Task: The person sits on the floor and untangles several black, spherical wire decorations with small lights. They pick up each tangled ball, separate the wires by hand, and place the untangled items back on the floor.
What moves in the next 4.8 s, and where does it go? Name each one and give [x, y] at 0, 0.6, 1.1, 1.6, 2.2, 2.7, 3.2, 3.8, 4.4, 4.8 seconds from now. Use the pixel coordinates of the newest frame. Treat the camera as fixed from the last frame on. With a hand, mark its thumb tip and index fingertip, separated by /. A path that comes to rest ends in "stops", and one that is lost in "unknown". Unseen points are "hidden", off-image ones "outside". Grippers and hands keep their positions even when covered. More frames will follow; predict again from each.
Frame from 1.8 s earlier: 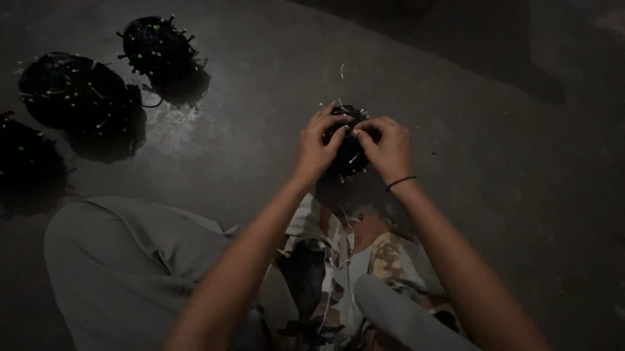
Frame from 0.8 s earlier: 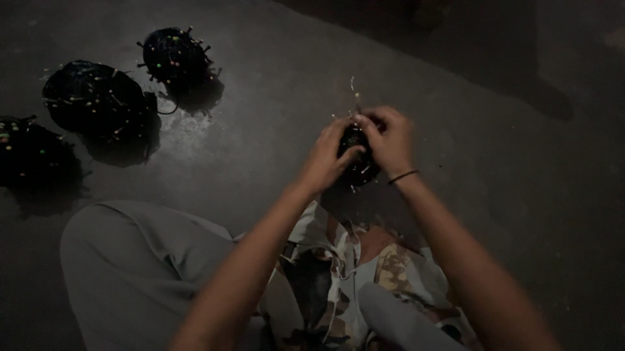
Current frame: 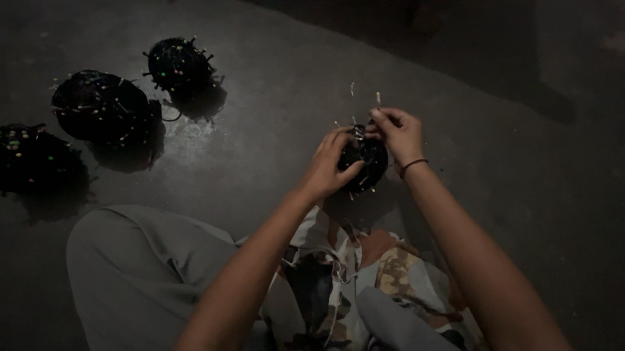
left hand: [361, 164]/[352, 137] [358, 163]/[355, 139] [357, 159]/[354, 137] [359, 148]/[352, 136] [357, 149]/[353, 143] [362, 154]/[360, 144] [367, 160]/[363, 147] [363, 159]/[358, 133] [364, 145]/[353, 128] [365, 147]/[360, 129]
right hand: [376, 112]/[373, 112] [387, 122]/[384, 118] [381, 154]/[382, 150] [385, 143]/[380, 139] [372, 145]/[371, 137] [374, 132]/[377, 119] [365, 135]/[370, 130] [390, 105]/[387, 103] [383, 136]/[378, 131] [374, 142]/[376, 133]

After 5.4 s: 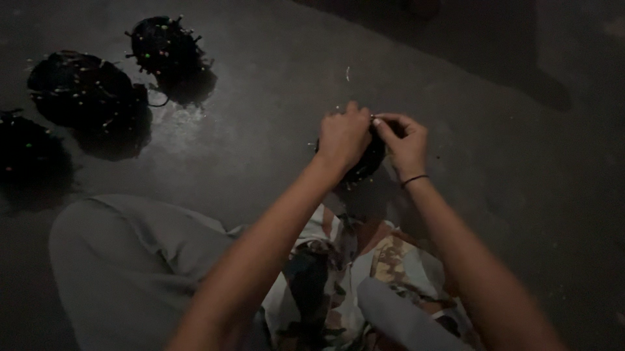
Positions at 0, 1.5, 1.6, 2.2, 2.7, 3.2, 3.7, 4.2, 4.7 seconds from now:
black ball of string lights: [353, 151] [343, 159] stops
left hand: [362, 130]/[358, 121] [346, 134]/[353, 126] [346, 132]/[353, 126] [341, 123]/[343, 116] [341, 119]/[342, 114] [335, 123]/[340, 118] [333, 123]/[333, 115] [356, 159]/[334, 112] [352, 158]/[331, 132]
right hand: [378, 124]/[378, 120] [362, 140]/[365, 133] [362, 139]/[364, 132] [360, 147]/[359, 137] [346, 137]/[360, 138] [352, 129]/[355, 136] [367, 113]/[365, 115] [352, 134]/[373, 123] [372, 127]/[368, 138]

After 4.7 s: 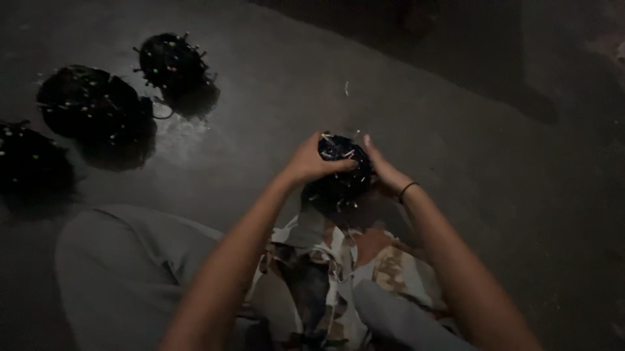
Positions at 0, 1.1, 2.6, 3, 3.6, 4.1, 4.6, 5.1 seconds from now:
black ball of string lights: [340, 169] [184, 123] [245, 160] [297, 136] [333, 120] [332, 117] [328, 119] [328, 111]
large black ball of string lights: [88, 102] [88, 102] [116, 132] [134, 135] [207, 133] [216, 135] [224, 139] [241, 139]
left hand: [350, 167]/[329, 141] [203, 117]/[149, 95] [133, 117]/[102, 92] [84, 93]/[108, 85] [225, 107]/[234, 118] [178, 92]/[192, 87] [236, 173]/[205, 103] [246, 173]/[216, 99]
right hand: [369, 137]/[365, 147] [220, 149]/[222, 105] [243, 181]/[235, 132] [329, 124]/[319, 97] [333, 127]/[348, 88] [333, 127]/[344, 88] [312, 133]/[315, 88] [267, 172]/[256, 121]

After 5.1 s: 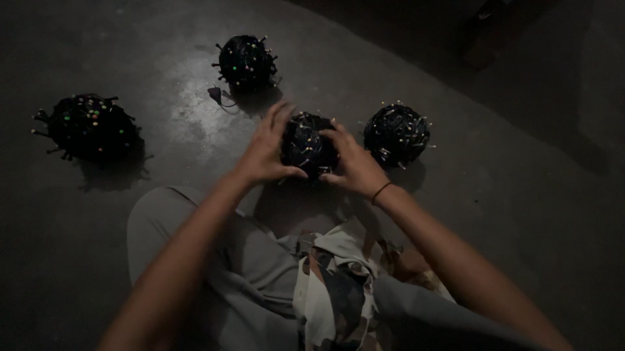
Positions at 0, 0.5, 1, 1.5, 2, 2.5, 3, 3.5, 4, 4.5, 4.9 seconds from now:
large black ball of string lights: [309, 145] [312, 145] [326, 149] [326, 150] [322, 151] [322, 152] [325, 151] [323, 152] [325, 152] [324, 148] [323, 155]
left hand: [303, 177]/[292, 104] [293, 155]/[280, 112] [281, 125]/[294, 120] [299, 151]/[301, 138] [303, 153]/[308, 130] [302, 146]/[302, 137] [304, 148]/[304, 136] [301, 146]/[299, 138] [301, 146]/[302, 137] [312, 153]/[313, 135] [325, 129]/[326, 137]
right hand: [323, 180]/[323, 130] [340, 168]/[343, 153] [360, 165]/[361, 152] [360, 160]/[361, 147] [325, 154]/[330, 147] [319, 153]/[322, 151] [332, 143]/[331, 141] [333, 147]/[330, 144] [354, 141]/[351, 136] [344, 146]/[337, 132] [346, 159]/[329, 141]

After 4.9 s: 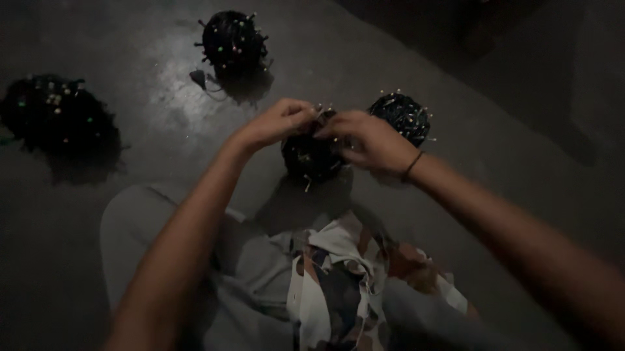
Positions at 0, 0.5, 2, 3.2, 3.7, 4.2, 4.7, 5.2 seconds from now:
left hand: [317, 117]/[317, 125] [326, 169]/[323, 138] [329, 132]/[327, 122] [323, 131]/[326, 116] [329, 158]/[335, 139] [328, 122]/[321, 133] [330, 139]/[330, 124] [327, 155]/[334, 131]
right hand: [340, 150]/[322, 131] [416, 193]/[384, 169] [355, 134]/[349, 128] [336, 140]/[344, 123] [388, 117]/[387, 107] [329, 168]/[327, 157] [337, 147]/[345, 120] [343, 145]/[342, 124]

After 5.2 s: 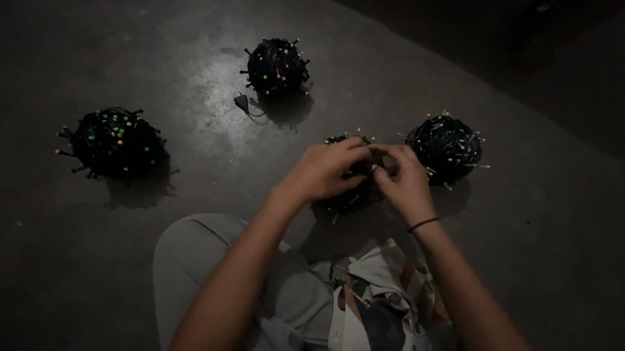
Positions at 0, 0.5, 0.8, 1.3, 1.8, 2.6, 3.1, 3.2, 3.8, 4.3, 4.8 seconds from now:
large black ball of string lights: [346, 175] [345, 174] [348, 172] [344, 174] [337, 170] [322, 154] [325, 153] [327, 155] [343, 156] [382, 148] [415, 131]
left hand: [362, 180]/[369, 156] [355, 169]/[367, 158] [354, 170]/[361, 158] [364, 176]/[357, 161] [347, 150]/[347, 130] [331, 128]/[299, 125] [315, 120]/[305, 125] [317, 121]/[307, 126] [326, 116]/[315, 127] [346, 116]/[351, 121] [355, 138]/[360, 141]
right hand: [377, 168]/[377, 147] [382, 163]/[372, 143] [371, 165]/[370, 146] [427, 141]/[433, 139] [448, 134]/[431, 120] [361, 192]/[359, 140] [366, 170]/[383, 144] [350, 169]/[375, 144] [369, 164]/[360, 156] [401, 161]/[404, 145] [455, 148]/[430, 131]

